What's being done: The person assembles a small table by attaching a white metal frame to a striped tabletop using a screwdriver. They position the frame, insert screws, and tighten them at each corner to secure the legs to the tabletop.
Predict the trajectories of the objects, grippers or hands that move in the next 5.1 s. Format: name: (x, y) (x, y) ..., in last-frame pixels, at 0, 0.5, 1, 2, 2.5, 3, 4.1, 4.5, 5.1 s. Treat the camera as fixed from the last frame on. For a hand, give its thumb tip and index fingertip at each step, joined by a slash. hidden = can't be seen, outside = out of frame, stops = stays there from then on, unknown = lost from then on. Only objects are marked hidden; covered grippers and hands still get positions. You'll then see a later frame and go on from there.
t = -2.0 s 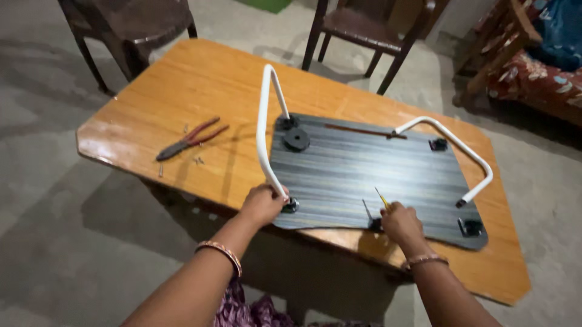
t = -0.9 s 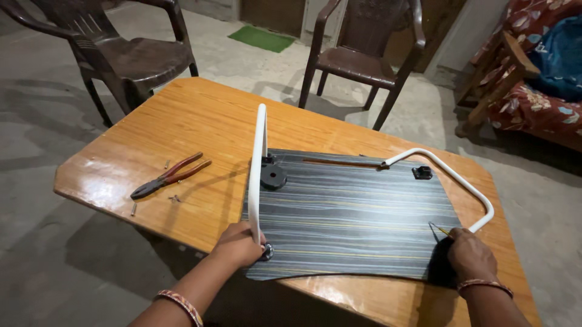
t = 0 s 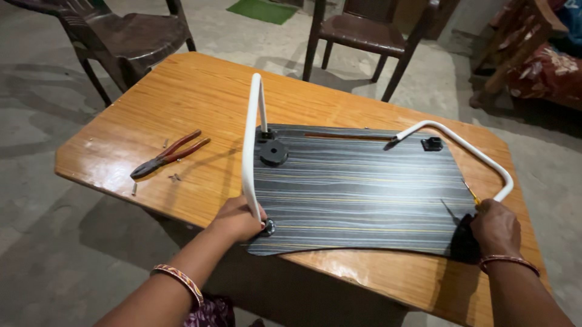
striped tabletop: (356, 191) (365, 187) (364, 187) (362, 187) (367, 187) (363, 186) (362, 198) (343, 179) (354, 188)
white U-shaped metal leg: (250, 136) (258, 123) (259, 123) (233, 128) (232, 119) (229, 114) stops
white U-shaped metal leg: (471, 148) (481, 157) (477, 159) (490, 198) (499, 197) stops
yellow screwdriver: (475, 197) (526, 212) (518, 210) (496, 262) (400, 212) (407, 208) (381, 132) (365, 120) (367, 115)
left hand: (262, 225)/(262, 218) (267, 216)/(265, 208) (268, 216)/(265, 208) (268, 219)/(268, 212) (247, 208)/(266, 205) (252, 170)/(250, 149) (268, 149)/(263, 141) (255, 137)/(254, 136) (253, 140)/(264, 139)
right hand: (479, 216)/(478, 209) (507, 234)/(519, 222) (495, 213)/(491, 213) (479, 278)/(482, 283) (391, 224)/(396, 226) (400, 220)/(406, 229) (382, 140)/(386, 141) (369, 125)/(369, 121) (371, 122)/(372, 120)

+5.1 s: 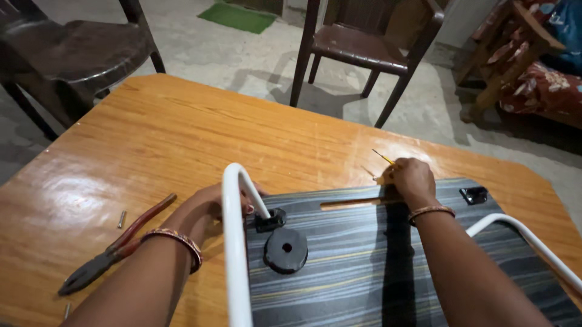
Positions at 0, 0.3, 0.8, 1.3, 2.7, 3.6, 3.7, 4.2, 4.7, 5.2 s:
striped tabletop: (391, 268) (385, 264) (386, 269) (382, 273) (377, 276) (335, 230) (334, 231) (340, 236) (344, 228) (340, 230)
white U-shaped metal leg: (235, 254) (235, 254) (235, 254) (235, 254) outside outside outside outside outside outside
white U-shaped metal leg: (546, 253) (546, 253) (546, 253) (546, 253) (546, 253) (546, 253) (546, 253) (546, 253) (546, 253) (505, 216)
yellow screwdriver: (387, 160) (385, 163) (371, 162) (363, 167) (500, 282) (429, 206) (450, 214) (484, 260) (546, 296) (528, 270)
left hand: (253, 203)/(266, 198) (248, 201)/(263, 201) (251, 210)/(260, 202) (250, 214)/(260, 205) (264, 223)/(262, 206) (238, 233)/(225, 223) (238, 234)/(226, 224) (246, 241)/(232, 228) stops
right hand: (393, 170)/(393, 166) (387, 176)/(391, 171) (374, 171)/(377, 171) (362, 180)/(378, 172) (485, 282)/(485, 277) (428, 221)/(426, 212) (447, 233)/(449, 220) (476, 275)/(489, 266) (529, 302)/(532, 300) (512, 272)/(537, 290)

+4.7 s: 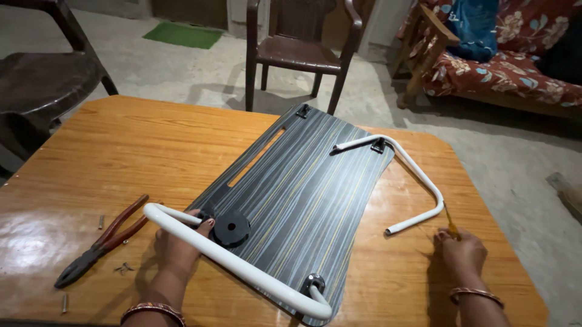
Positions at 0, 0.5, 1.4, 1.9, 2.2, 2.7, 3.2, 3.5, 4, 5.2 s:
striped tabletop: (293, 202) (292, 206) (291, 210) (295, 207) (297, 207) (300, 209) (286, 191) (273, 183) (278, 192) (286, 201)
white U-shaped metal leg: (229, 261) (222, 264) (224, 266) (227, 261) (226, 259) (236, 255) (265, 264) (296, 256) (307, 191) (333, 164)
white U-shaped metal leg: (416, 169) (421, 174) (432, 171) (466, 196) (479, 206) (381, 188) stops
yellow screwdriver: (451, 225) (436, 208) (470, 200) (509, 228) (510, 247) (359, 234) (347, 206) (365, 203) (377, 232) (242, 248)
left hand: (212, 224)/(198, 214) (211, 226)/(199, 216) (212, 226)/(199, 215) (214, 224)/(200, 214) (213, 223)/(199, 213) (210, 226)/(196, 217) (209, 237)/(196, 223) (212, 242)/(198, 227) (225, 257)/(219, 246) (204, 269)/(204, 240)
right hand: (441, 232)/(443, 231) (424, 212)/(444, 222) (447, 207)/(448, 215) (485, 239)/(488, 247) (491, 254)/(508, 270) (352, 244)/(361, 250) (343, 220)/(347, 217) (357, 218)/(353, 204) (356, 235)/(351, 233) (228, 268)/(240, 248)

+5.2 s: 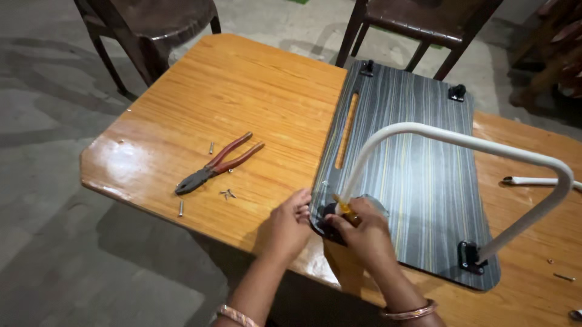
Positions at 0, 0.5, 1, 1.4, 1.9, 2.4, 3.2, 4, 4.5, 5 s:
white U-shaped metal leg: (477, 145) (488, 152) (485, 171) (484, 177) (481, 179) (481, 182) (465, 175) (468, 177) (462, 175) (460, 174)
yellow screwdriver: (344, 207) (355, 209) (355, 211) (356, 213) (355, 213) (353, 213) (351, 212) (347, 211) (348, 212) (342, 211)
left hand: (303, 215)/(306, 189) (311, 223)/(314, 199) (312, 219)/(319, 197) (307, 214)/(317, 194) (307, 224)/(321, 201) (308, 227)/(321, 203) (227, 188)/(230, 178) (239, 190)/(241, 192) (230, 198)/(232, 177) (234, 195)/(239, 185)
right hand: (328, 221)/(340, 206) (342, 222)/(344, 204) (345, 219)/(341, 207) (347, 222)/(338, 211) (345, 220)/(337, 208) (344, 221)/(339, 212) (340, 218)/(337, 208) (340, 224)/(335, 211) (336, 221)/(334, 209) (340, 225)/(335, 211)

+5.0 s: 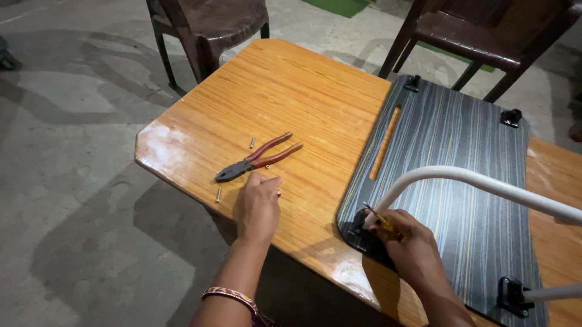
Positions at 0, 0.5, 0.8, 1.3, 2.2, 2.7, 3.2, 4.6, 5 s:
white U-shaped metal leg: (518, 193) (522, 193) (517, 197) (525, 189) (548, 195) (544, 193) (544, 195) (542, 203) (540, 205)
small screw: hidden hidden hidden (319, 198) (348, 207) (351, 217) (357, 221) (356, 224) (355, 225)
left hand: (274, 192)/(279, 183) (279, 194)/(287, 192) (280, 196)/(287, 193) (315, 193)/(325, 197) (343, 208)/(352, 199) (341, 213)/(357, 215) (357, 221)/(365, 213) (354, 227)/(360, 223) (356, 228)/(359, 229)
right hand: (378, 234)/(373, 219) (375, 234)/(372, 218) (373, 233)/(364, 215) (389, 235)/(370, 212) (379, 232)/(374, 213) (378, 230)/(371, 211) (382, 230)/(372, 211) (378, 237)/(369, 210) (381, 238)/(367, 209)

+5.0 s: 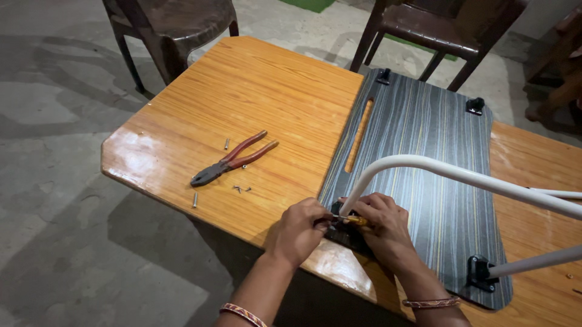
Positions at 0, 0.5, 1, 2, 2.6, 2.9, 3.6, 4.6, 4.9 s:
white U-shaped metal leg: (496, 186) (503, 163) (494, 178) (489, 196) (486, 195) (488, 195) stops
yellow screwdriver: (356, 220) (357, 215) (356, 214) (355, 219) (354, 220) (356, 219) (356, 219) (367, 214) (364, 222)
left hand: (328, 222)/(332, 223) (326, 214)/(325, 215) (325, 210)/(325, 217) (324, 228)/(330, 226) (325, 218)/(325, 219) (326, 220)/(331, 222) (329, 224)/(332, 221) (316, 217)/(332, 217) (325, 209)/(330, 218)
right hand: (355, 229)/(340, 202) (352, 220)/(344, 207) (354, 221)/(344, 204) (349, 225)/(340, 206) (348, 226)/(340, 206) (348, 225)/(341, 206) (348, 225)/(341, 206) (373, 228)/(370, 223) (373, 233)/(381, 232)

